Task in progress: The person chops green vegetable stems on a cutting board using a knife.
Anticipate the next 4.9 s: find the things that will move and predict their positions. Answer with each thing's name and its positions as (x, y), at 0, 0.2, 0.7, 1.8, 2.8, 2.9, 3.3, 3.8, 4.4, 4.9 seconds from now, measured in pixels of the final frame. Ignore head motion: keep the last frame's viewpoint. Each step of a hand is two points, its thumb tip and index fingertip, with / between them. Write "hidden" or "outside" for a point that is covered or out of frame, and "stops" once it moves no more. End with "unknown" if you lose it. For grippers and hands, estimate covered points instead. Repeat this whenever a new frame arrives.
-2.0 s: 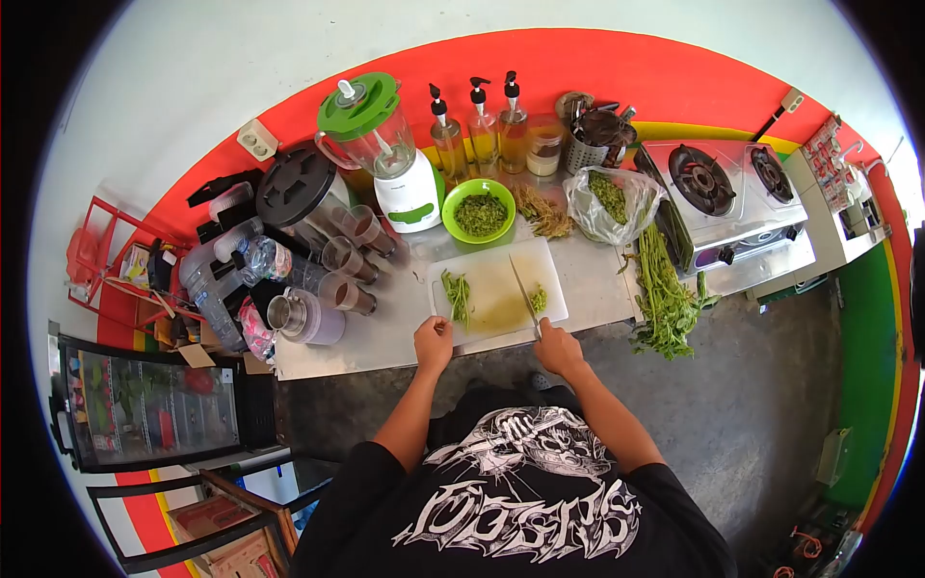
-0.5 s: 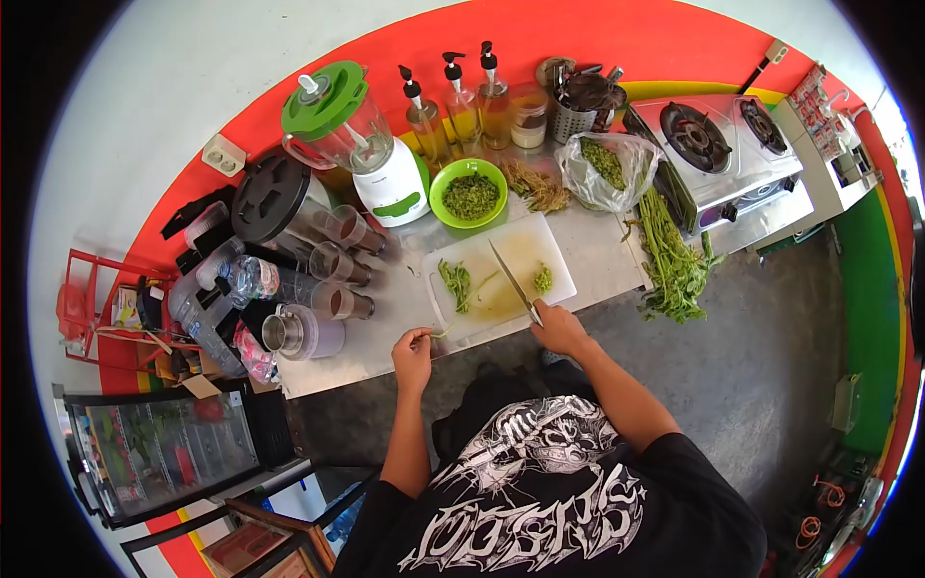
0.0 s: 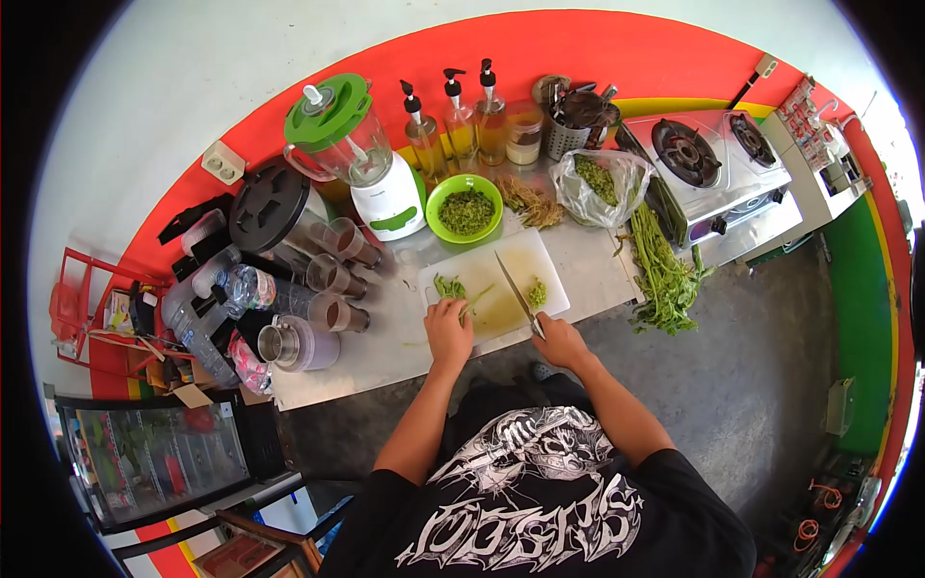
kitchen knife: (520, 296) (523, 297) (526, 298) (518, 300) (510, 298) (510, 299) (508, 300) (505, 302) (503, 302) (496, 300)
long green vegetable stem: (452, 316) (453, 322) (469, 327) (470, 335) stops
left hand: (466, 315)/(465, 302) (481, 301)/(481, 290) (510, 316)/(512, 311) (506, 314)/(510, 312) (507, 316)/(507, 313) (507, 316)/(507, 313) (508, 319)/(507, 315) (507, 315)/(506, 313) (503, 318)/(503, 315) (504, 323)/(506, 319)

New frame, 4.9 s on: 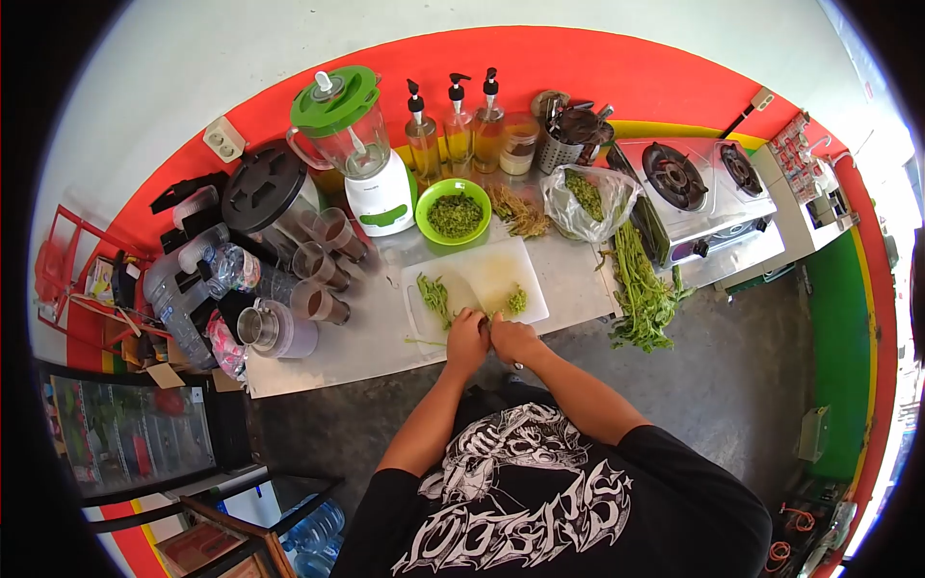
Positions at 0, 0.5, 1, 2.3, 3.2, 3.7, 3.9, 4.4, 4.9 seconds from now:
kitchen knife: (477, 303) (478, 309) (480, 309) (475, 313) (472, 322) (468, 318) (467, 323) (464, 317) (499, 304)
left hand: (483, 327)/(485, 322) (477, 326)/(482, 322) (478, 330)/(483, 325) (473, 331)/(477, 328) (466, 337)/(472, 330) (468, 346)/(472, 334) (464, 350)/(470, 333) (466, 345)/(469, 333) (464, 332)/(469, 325)
right hand: (502, 345)/(504, 324) (503, 355)/(504, 331) (502, 351)/(503, 331) (497, 353)/(499, 335) (493, 357)/(495, 341) (488, 355)/(490, 332) (490, 359)/(492, 341) (483, 347)/(485, 329) (508, 342)/(514, 331)

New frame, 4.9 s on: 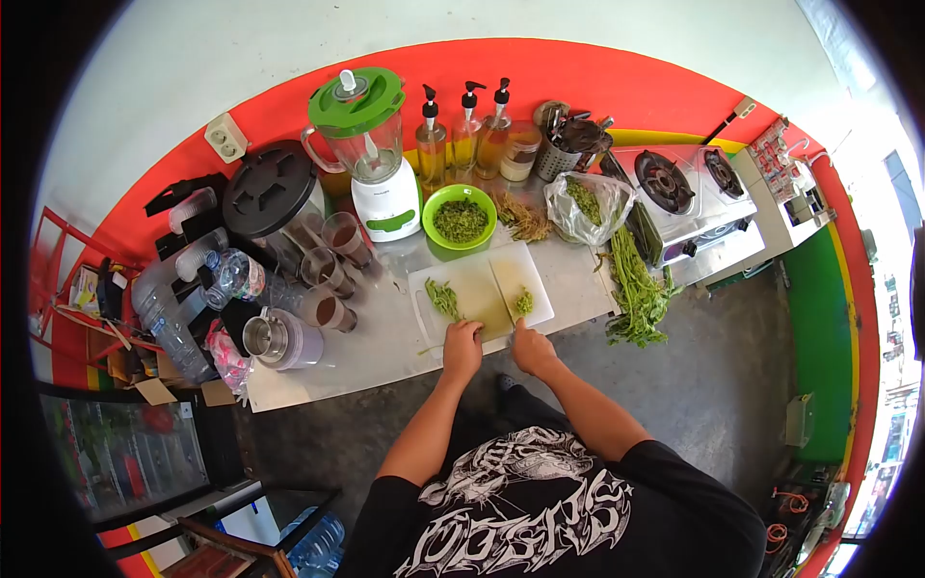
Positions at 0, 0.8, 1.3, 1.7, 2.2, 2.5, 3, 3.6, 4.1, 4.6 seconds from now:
kitchen knife: (507, 306) (497, 313) (494, 313) (492, 318) (491, 312) (489, 314) (488, 321) (484, 317) stops
long green vegetable stem: (445, 341) (474, 334) (473, 338) (467, 345) (468, 345) (467, 346) (467, 350) (469, 343) (474, 338) (478, 337)
right hand: (517, 342)/(522, 332) (506, 353)/(514, 338) (503, 356)/(510, 341) (502, 359)/(508, 344) (502, 351)/(509, 335) (500, 352)/(507, 339) (500, 361)/(507, 347) (497, 356)/(503, 341) stops

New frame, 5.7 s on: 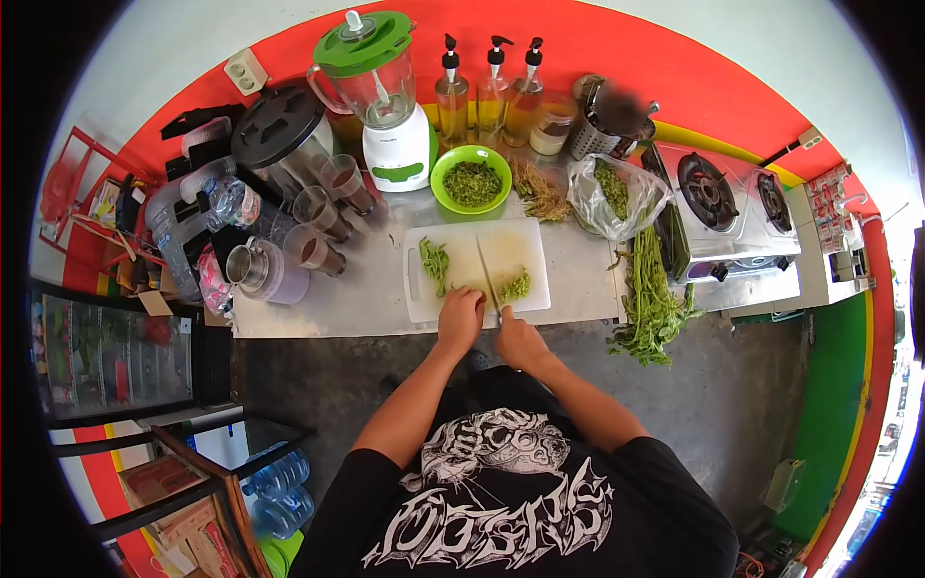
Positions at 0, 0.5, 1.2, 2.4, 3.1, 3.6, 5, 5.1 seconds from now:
left hand: (482, 304)/(483, 302) (478, 303)/(479, 300) (473, 309)/(475, 304) (464, 316)/(468, 310) (466, 311)/(469, 305) (484, 304)/(488, 301) (475, 306)/(479, 304) (475, 307)/(477, 304)
right hand: (503, 334)/(510, 321) (494, 335)/(502, 320) (492, 338)/(500, 319) (481, 346)/(491, 329) (498, 333)/(506, 319) (502, 334)/(511, 323) (493, 336)/(502, 322) (493, 335)/(502, 320)

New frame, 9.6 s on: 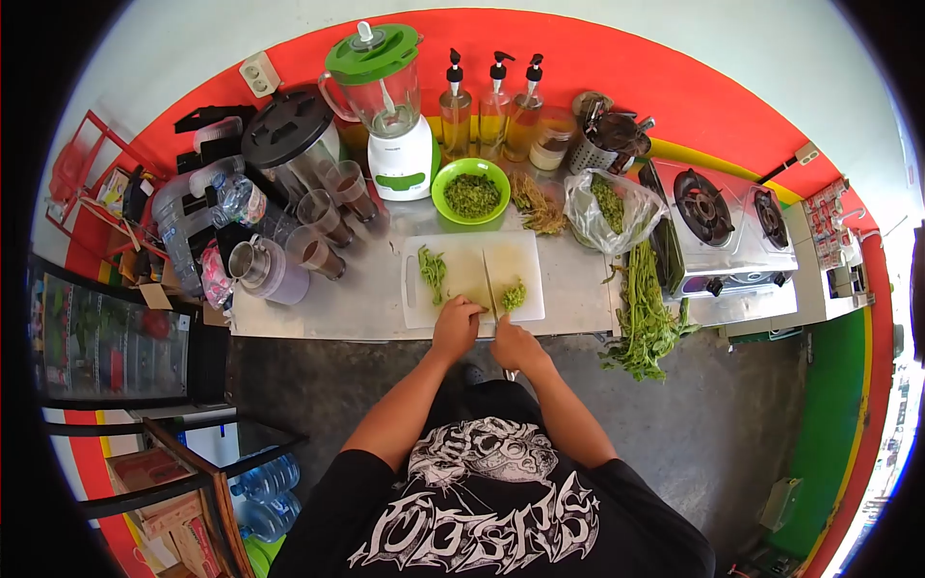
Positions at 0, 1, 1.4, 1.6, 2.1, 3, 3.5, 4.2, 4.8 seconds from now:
kitchen knife: (493, 301) (487, 301) (486, 302) (483, 294) (482, 304) (478, 297) (475, 298) stops
long green vegetable stem: (486, 311) (479, 313) (475, 313) (476, 311) (473, 315) (471, 314) (468, 314) (468, 316) (462, 321)
left hand: (476, 314)/(483, 312) (471, 312)/(476, 310) (469, 315)/(474, 311) (469, 317)/(472, 312) (467, 316)/(471, 315) (466, 316)/(467, 312) (468, 317)/(468, 314) (468, 317)/(467, 313) (462, 324)/(463, 320)
right hand: (497, 338)/(506, 328) (489, 344)/(500, 329) (489, 345)/(499, 333) (490, 341)/(499, 329) (485, 349)/(495, 334) (483, 344)/(492, 331) (478, 349)/(490, 337) (481, 346)/(488, 333) (483, 344)/(490, 334)

